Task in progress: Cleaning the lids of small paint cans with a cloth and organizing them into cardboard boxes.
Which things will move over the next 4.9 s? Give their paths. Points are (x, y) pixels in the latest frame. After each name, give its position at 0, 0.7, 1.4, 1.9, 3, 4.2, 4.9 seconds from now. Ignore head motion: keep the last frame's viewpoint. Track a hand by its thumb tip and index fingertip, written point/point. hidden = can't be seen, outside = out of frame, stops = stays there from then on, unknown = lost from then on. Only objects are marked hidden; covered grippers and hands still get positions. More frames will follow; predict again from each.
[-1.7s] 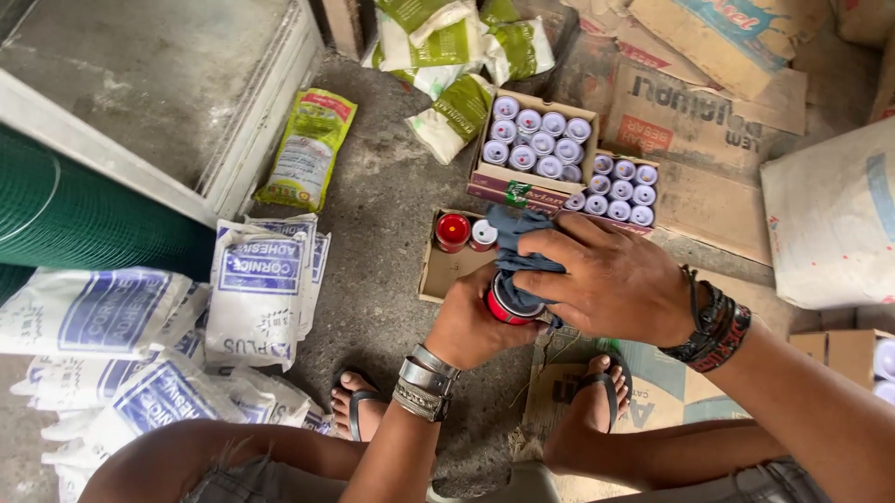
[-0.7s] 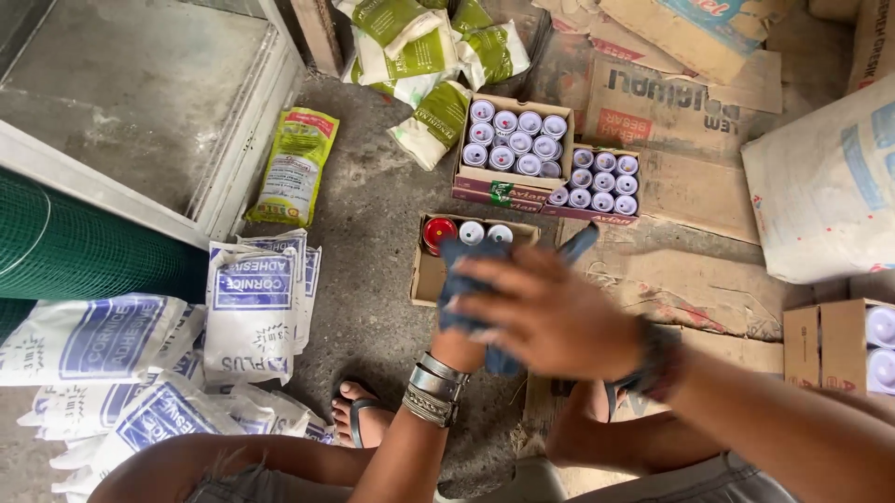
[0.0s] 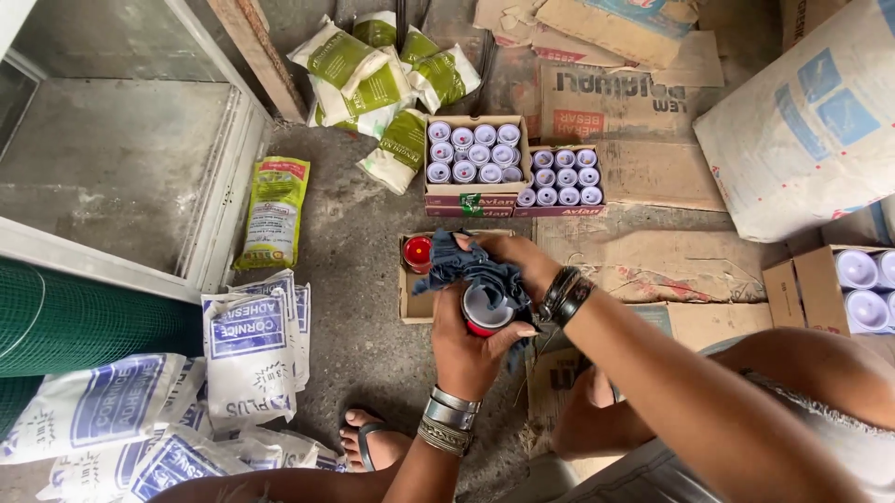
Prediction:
dark blue cloth: (468, 265) (461, 287) (464, 287) (487, 311) (510, 282) (527, 285) (521, 284)
small red paint can with white lid: (487, 307) (460, 324) (436, 312) (463, 272) (488, 295) (505, 251) (498, 245)
left hand: (532, 328)/(475, 288) (472, 349)/(463, 299) (434, 304)/(444, 302) (460, 297)/(439, 267) (494, 284)/(494, 266) (523, 262)/(496, 235) (509, 260)/(491, 231)
right hand: (458, 255)/(457, 261) (448, 276)/(440, 261) (467, 259)/(454, 258) (511, 282)/(497, 262) (511, 265)/(499, 247) (531, 261)/(544, 255) (519, 259)/(529, 255)

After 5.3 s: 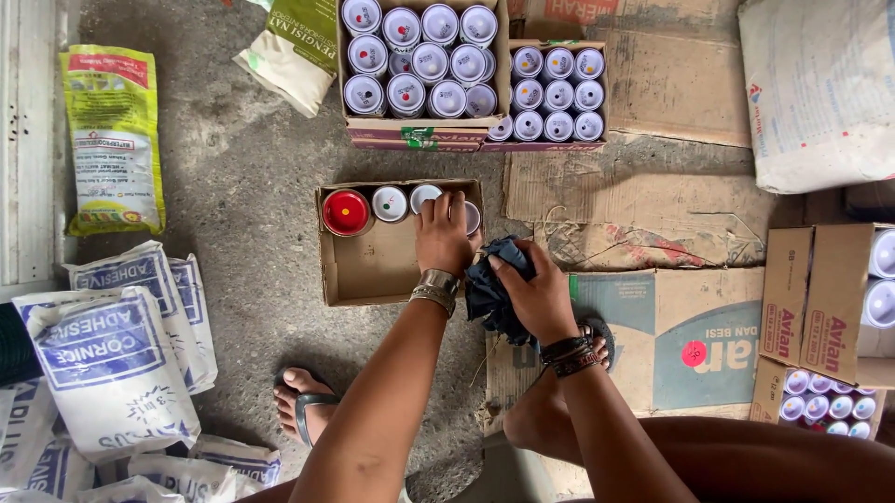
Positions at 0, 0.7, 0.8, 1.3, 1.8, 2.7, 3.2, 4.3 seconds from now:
dark blue cloth: (495, 289) (500, 293) (498, 293) (497, 291) (496, 297) (461, 290) (447, 306) (426, 60)
left hand: (471, 230)/(461, 194) (459, 247)/(459, 206) (457, 243)/(457, 209) (457, 244)/(455, 208) (456, 243)/(455, 191) (434, 275)/(424, 256) (428, 275)/(429, 283) (335, 244)/(309, 222)
right hand: (496, 257)/(509, 241) (501, 260)/(512, 243) (501, 260)/(510, 244) (500, 261)/(510, 245) (498, 263)/(509, 247) (457, 230)/(464, 192) (459, 235)/(444, 173) (475, 239)/(496, 191)

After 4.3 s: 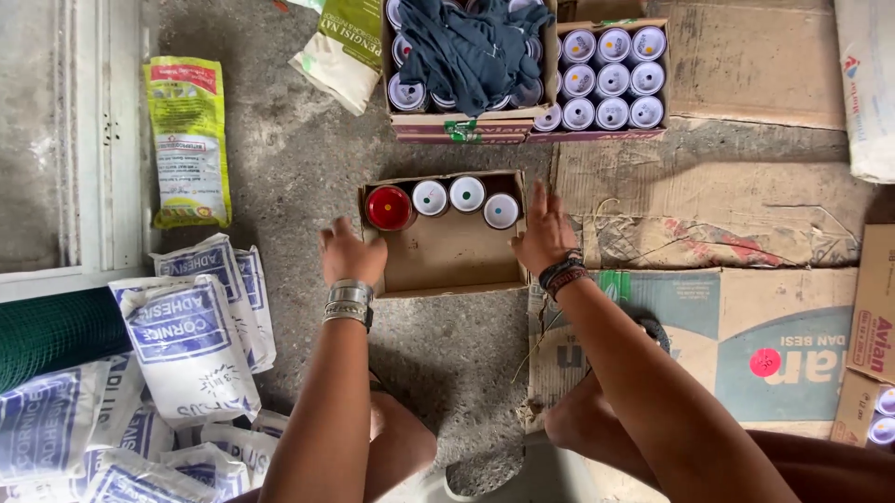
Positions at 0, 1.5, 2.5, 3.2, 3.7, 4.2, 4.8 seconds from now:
shallow cardboard box with a few red cans: (445, 235) outside outside (777, 463) outside outside outside
left hand: (378, 241)/(355, 220) (861, 229)/(818, 204) (827, 456)/(824, 421) (743, 452)/(746, 444) outside/(808, 488) outside outside
right hand: (517, 238)/(540, 189) outside outside outside outside outside outside

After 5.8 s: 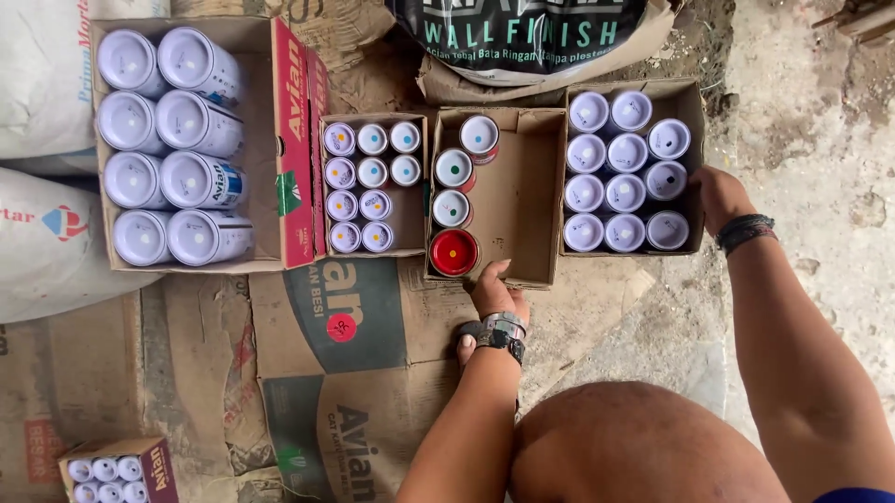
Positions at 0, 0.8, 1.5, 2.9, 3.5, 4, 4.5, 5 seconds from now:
shallow cardboard box with a few red cans: (496, 196) (540, 223) (580, 218) (637, 174) (627, 174) (571, 230) hidden hidden
cardboard box of eleven white-lidded cans: (632, 169) (636, 183) (470, 178) (486, 194) (489, 190) (451, 220) (451, 220) hidden
left hand: (501, 265)/(497, 266) (531, 288)/(525, 292) (550, 302)/(532, 294) (542, 282)/(513, 278) (506, 272)/(507, 280) (389, 356)/(387, 356) outside outside
right hand: (693, 179)/(696, 184) (641, 194)/(652, 168) (644, 204)/(631, 185) (681, 161)/(683, 147) (675, 151)/(671, 147) (460, 280)/(454, 275) (181, 331)/(158, 316) outside

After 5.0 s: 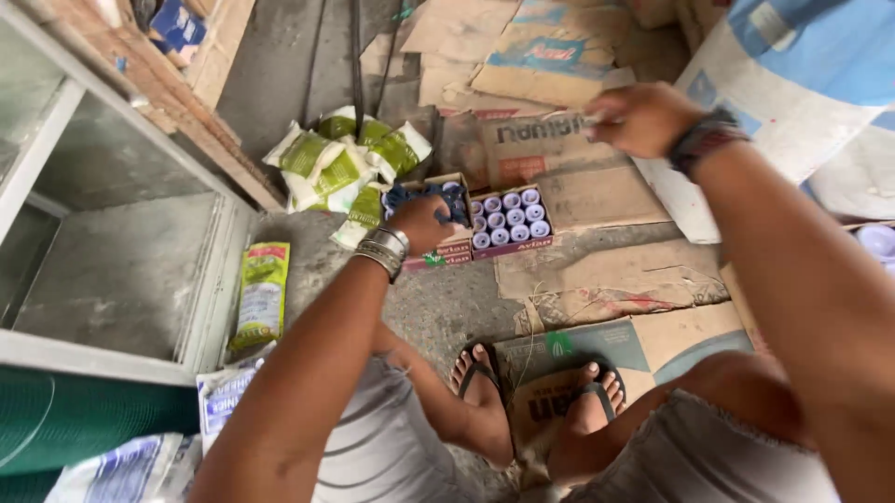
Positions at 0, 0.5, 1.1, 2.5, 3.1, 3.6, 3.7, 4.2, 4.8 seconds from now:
Avian cardboard box packed with paint cans: (427, 217) (427, 217) (427, 217) (367, 250) (355, 303) (351, 292) stops
Avian cardboard box partly filled with paint cans: hidden hidden hidden (433, 222) (433, 222) (433, 222) (433, 222) (430, 227) (457, 300)
left hand: (452, 227)/(447, 218) (411, 271)/(408, 259) (414, 311)/(408, 305) (316, 274)/(316, 283) (317, 340)/(323, 340) (331, 273)/(322, 270) (363, 255)/(355, 253) (387, 251)/(389, 253) (416, 329)/(416, 331)
right hand: (596, 131)/(590, 112) (571, 196)/(573, 190) (555, 224)/(560, 227) (409, 233)/(413, 234) (394, 279)/(394, 277) (444, 224)/(443, 216) (462, 218)/(469, 202) (474, 211)/(472, 212) (501, 281)/(501, 283)

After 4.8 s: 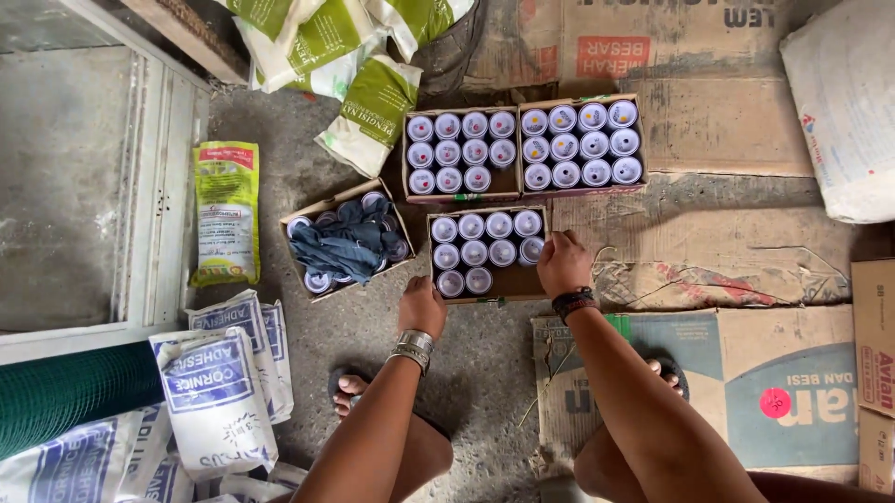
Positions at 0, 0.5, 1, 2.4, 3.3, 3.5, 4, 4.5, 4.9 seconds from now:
dark blue cloth: (344, 242) (344, 242) (347, 231) (333, 214) stops
pair of small white-lidded paint cans: (464, 282) (464, 282) (464, 282) (463, 266) (475, 262) (475, 261) (467, 266) (422, 364) (421, 367)
pair of small white-lidded paint cans: (517, 251) (517, 251) (517, 251) (500, 238) (504, 239) (504, 239) (507, 244) (458, 337) (457, 340)
left hand: (432, 290)/(432, 291) (395, 257)/(386, 243) (334, 246)/(326, 239) (483, 278)/(454, 255) (469, 269)/(459, 271) (463, 265)/(460, 269) (485, 279)/(459, 273) (444, 360)/(416, 352) (442, 370)/(416, 353)
right hand: (552, 242)/(550, 241) (542, 237)/(543, 223) (525, 239)/(527, 223) (500, 254)/(487, 231) (498, 265)/(485, 231) (497, 262)/(486, 232) (500, 264)/(496, 229) (457, 344)/(446, 320) (456, 357)/(443, 325)

